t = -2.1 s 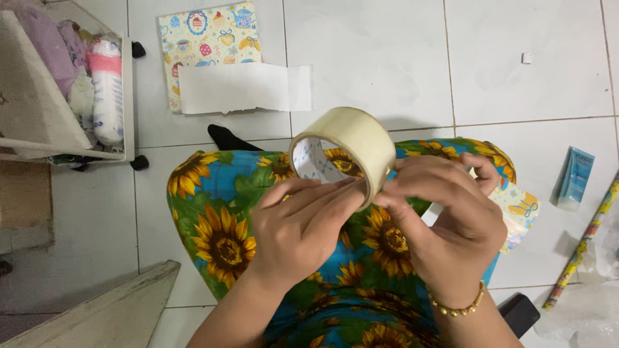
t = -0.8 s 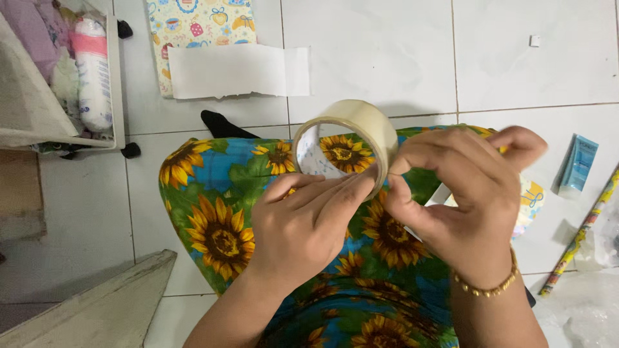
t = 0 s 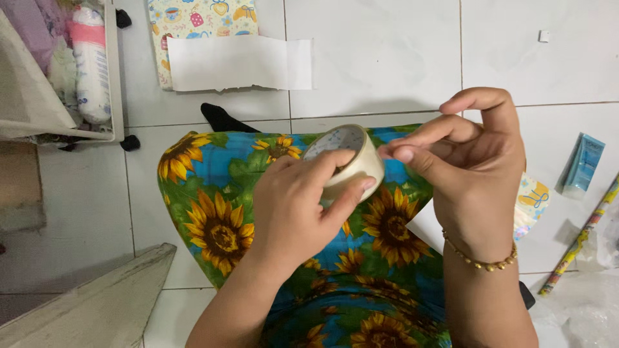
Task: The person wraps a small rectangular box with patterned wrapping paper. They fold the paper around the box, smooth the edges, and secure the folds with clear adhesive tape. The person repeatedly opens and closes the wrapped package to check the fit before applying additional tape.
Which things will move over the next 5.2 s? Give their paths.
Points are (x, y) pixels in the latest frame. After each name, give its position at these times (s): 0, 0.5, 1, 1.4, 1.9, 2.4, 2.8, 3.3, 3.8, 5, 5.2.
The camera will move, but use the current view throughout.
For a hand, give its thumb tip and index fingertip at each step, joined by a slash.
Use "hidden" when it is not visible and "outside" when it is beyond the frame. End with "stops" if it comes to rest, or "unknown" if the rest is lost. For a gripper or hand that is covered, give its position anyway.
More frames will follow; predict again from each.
roll of clear tape: (345, 162) (346, 156) (354, 158) (348, 150) (346, 188) (349, 165) (352, 164) (338, 147) (324, 160) (338, 167) (337, 165)
left hand: (371, 182)/(353, 163) (387, 188)/(373, 129) (391, 180)/(365, 135) (384, 170)/(355, 127) (375, 172)/(375, 163) (345, 140)/(349, 122) (341, 148)/(341, 117) (337, 163)/(327, 112) (333, 151)/(329, 113) (343, 162)/(344, 114) (344, 162)/(350, 116)
right hand: (403, 144)/(447, 111) (420, 137)/(463, 105) (426, 131)/(480, 88) (413, 127)/(456, 67) (413, 93)/(456, 39) (341, 195)/(349, 185) (350, 192)/(350, 182) (371, 164)/(375, 150) (404, 158)/(401, 151) (358, 162)/(356, 154) (354, 159)/(350, 151)

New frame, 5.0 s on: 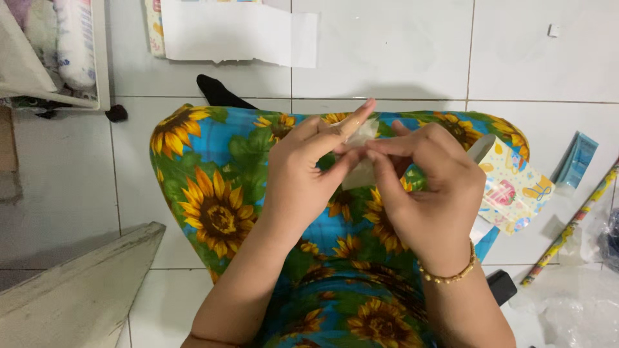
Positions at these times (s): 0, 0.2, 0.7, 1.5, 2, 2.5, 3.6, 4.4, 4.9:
roll of clear tape: (356, 157) (356, 154) (354, 154) (339, 130) (332, 111) (341, 126) (347, 136) (362, 171) (350, 161)
small piece of clear tape: hidden hidden (350, 114) (300, 56) (296, 52) (323, 69) hidden (379, 100) (414, 63)
left hand: (359, 151)/(370, 99) (360, 151)/(376, 102) (361, 146)/(360, 81) (346, 120)/(288, 29) (341, 105)/(286, 21) (352, 124)/(313, 34) (360, 144)/(363, 69) (374, 175)/(377, 83) (366, 161)/(339, 65)
right hand: (378, 153)/(379, 144) (375, 150)/(373, 141) (389, 126)/(391, 123) (358, 86)/(357, 86) (350, 79)/(351, 81) (331, 83)/(326, 77) (409, 77)/(402, 47) (396, 101)/(391, 88) (422, 70)/(419, 63)

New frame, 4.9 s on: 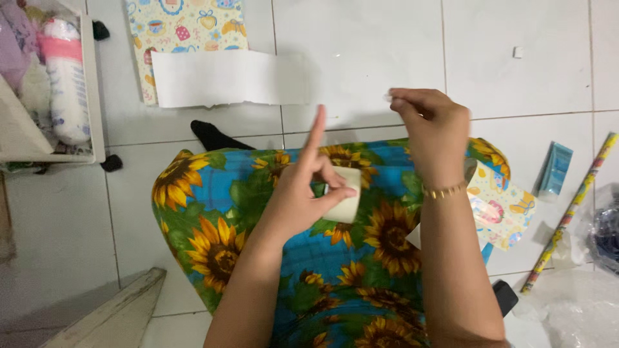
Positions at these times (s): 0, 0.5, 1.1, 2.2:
roll of clear tape: (339, 194) (333, 176) (329, 160) (329, 167)
small piece of clear tape: (389, 98) (374, 95) (360, 93) hidden
left hand: (354, 191)/(320, 110) (344, 171)/(302, 97) (337, 160)/(314, 99) (337, 168)/(319, 111)
right hand: (396, 104)/(393, 98) (387, 99)/(407, 74) (368, 91)/(364, 88) (422, 67)/(426, 63)

